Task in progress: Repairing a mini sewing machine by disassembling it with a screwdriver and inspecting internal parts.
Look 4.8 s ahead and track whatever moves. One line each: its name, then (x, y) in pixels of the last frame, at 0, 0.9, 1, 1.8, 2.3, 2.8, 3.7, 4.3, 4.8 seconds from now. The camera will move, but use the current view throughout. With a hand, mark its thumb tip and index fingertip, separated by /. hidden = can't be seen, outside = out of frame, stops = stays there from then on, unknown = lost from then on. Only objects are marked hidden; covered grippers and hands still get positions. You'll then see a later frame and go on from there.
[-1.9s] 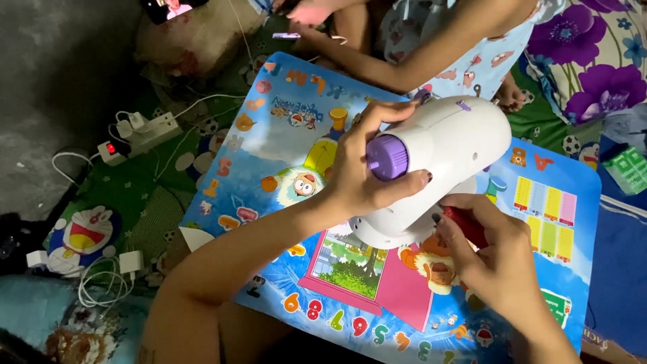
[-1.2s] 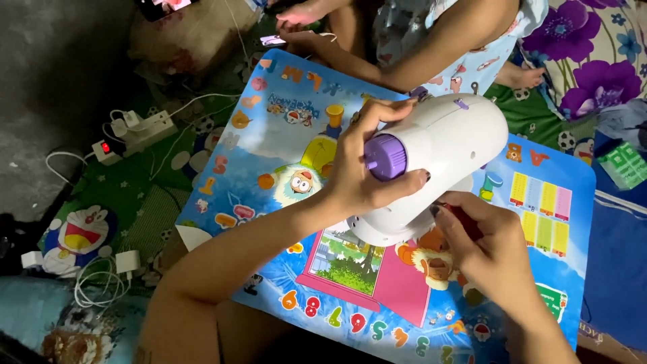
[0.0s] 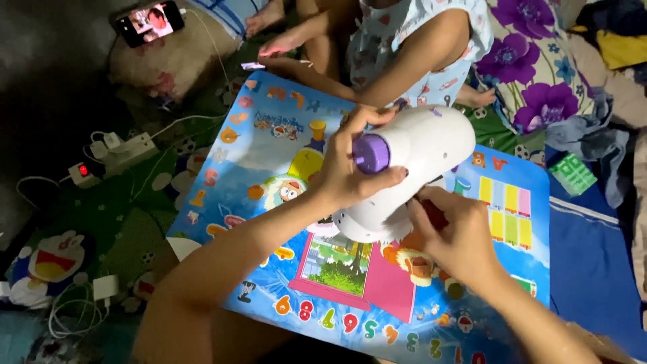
white and purple mini sewing machine: (408, 165) (415, 171) (415, 171) (419, 173) (434, 179) (429, 182) (400, 153) (392, 153) (399, 154)
red-handled screwdriver: (432, 210) hidden hidden hidden (454, 239) (452, 232) (425, 230) (390, 223) (410, 214)
left hand: (406, 173)/(395, 127) (417, 187)/(402, 139) (417, 185)/(401, 140) (425, 188)/(405, 143) (437, 206)/(418, 150) (428, 201)/(414, 148) (373, 154)/(381, 112) (351, 148)/(369, 114) (362, 155)/(372, 114)
right hand: (415, 203)/(412, 209) (436, 212)/(436, 237) (434, 209)/(441, 238) (426, 212)/(443, 213) (456, 226)/(442, 229) (440, 234)/(440, 223) (416, 235)/(408, 217) (385, 228)/(384, 209) (402, 217)/(398, 199)

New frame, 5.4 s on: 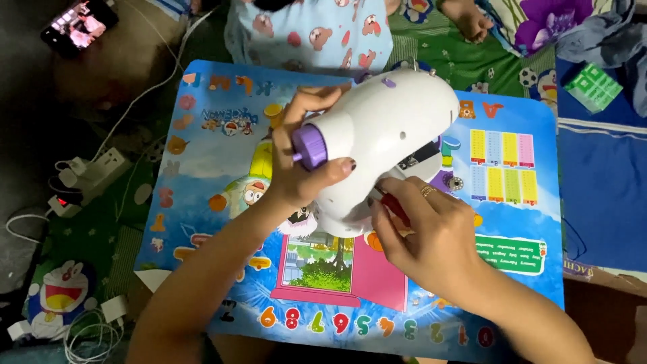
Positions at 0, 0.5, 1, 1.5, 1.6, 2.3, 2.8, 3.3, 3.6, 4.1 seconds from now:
white and purple mini sewing machine: (376, 144) (370, 143) (370, 152) stops
red-handled screwdriver: (390, 203) (387, 201) (381, 208) (381, 212) (380, 212) (383, 215) stops
right hand: (383, 207)/(382, 180) (382, 211)/(380, 183) (367, 200)/(369, 192) (370, 203)/(371, 199) (371, 203)/(371, 200) (369, 211)/(375, 194) (372, 201)/(376, 201) (371, 199)/(372, 202) (373, 199)/(375, 202) (370, 200)/(377, 206)

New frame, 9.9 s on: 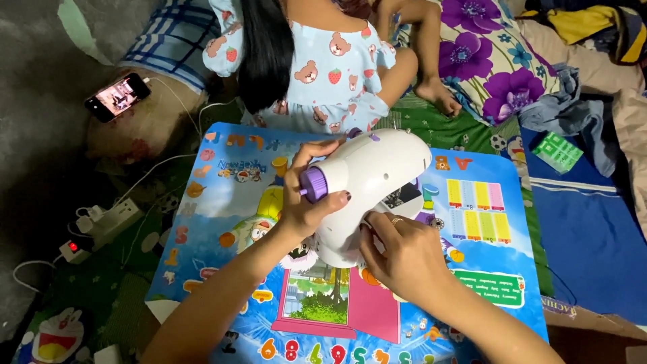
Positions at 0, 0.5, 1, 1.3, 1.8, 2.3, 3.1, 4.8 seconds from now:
white and purple mini sewing machine: (364, 189) (364, 190) (364, 189) (363, 189) (364, 189) (364, 190) (367, 188) (382, 187)
red-handled screwdriver: (374, 235) (374, 235) (374, 235) (374, 235) (374, 235) (374, 235) (403, 228) (423, 228)
left hand: (342, 201)/(337, 149) (342, 200)/(337, 149) (342, 200)/(337, 150) (342, 200)/(337, 150) (342, 199)/(337, 150) (341, 201)/(337, 150) (345, 200)/(339, 150) (363, 200)/(350, 146)
right hand: (368, 233)/(368, 221) (368, 234)/(368, 221) (368, 234)/(368, 220) (367, 233)/(368, 220) (367, 231)/(367, 220) (368, 233)/(367, 220) (414, 254)/(410, 225) unknown

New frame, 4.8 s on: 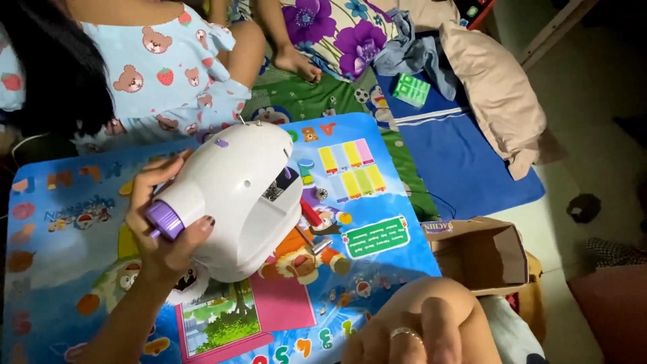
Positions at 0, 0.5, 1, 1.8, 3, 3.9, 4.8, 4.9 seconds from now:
white and purple mini sewing machine: (235, 197) (235, 198) (236, 197) (236, 199) (237, 202) (230, 206) (219, 211) (215, 207)
left hand: (214, 220)/(180, 163) (215, 220)/(183, 166) (207, 231)/(184, 163) (206, 231)/(185, 164) (207, 231)/(185, 168) (212, 229)/(183, 170) (184, 230)/(164, 174) (171, 223)/(156, 172)

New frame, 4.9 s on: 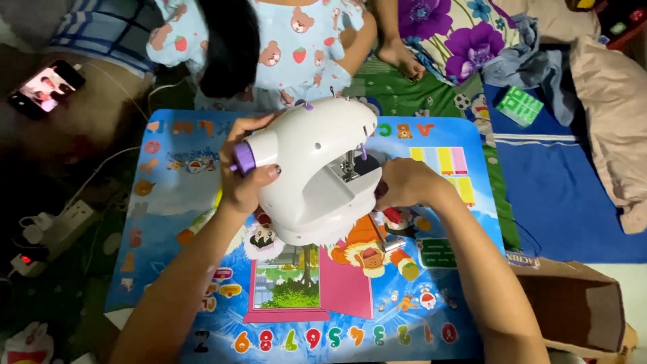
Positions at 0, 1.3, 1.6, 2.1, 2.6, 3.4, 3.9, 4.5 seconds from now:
white and purple mini sewing machine: (311, 165) (333, 185) (333, 184) (334, 179) (333, 176) (335, 178) (334, 180) (329, 184)
red-handled screwdriver: (381, 190) (476, 276) (510, 180) (421, 115) (412, 117) (497, 123) (423, 117) (420, 114)
left hand: (277, 169)/(271, 123) (309, 216)/(307, 151) (295, 205)/(301, 142) (299, 204)/(303, 140) (298, 208)/(301, 142) (299, 206)/(304, 142) (297, 207)/(304, 142) (295, 210)/(297, 144)
right hand: (378, 207)/(388, 193) (553, 268)/(534, 266) (532, 146)/(499, 142) (417, 120)/(417, 126) (406, 122)/(408, 126) (520, 111)/(509, 118) (424, 122)/(424, 124) (420, 125)/(420, 124)

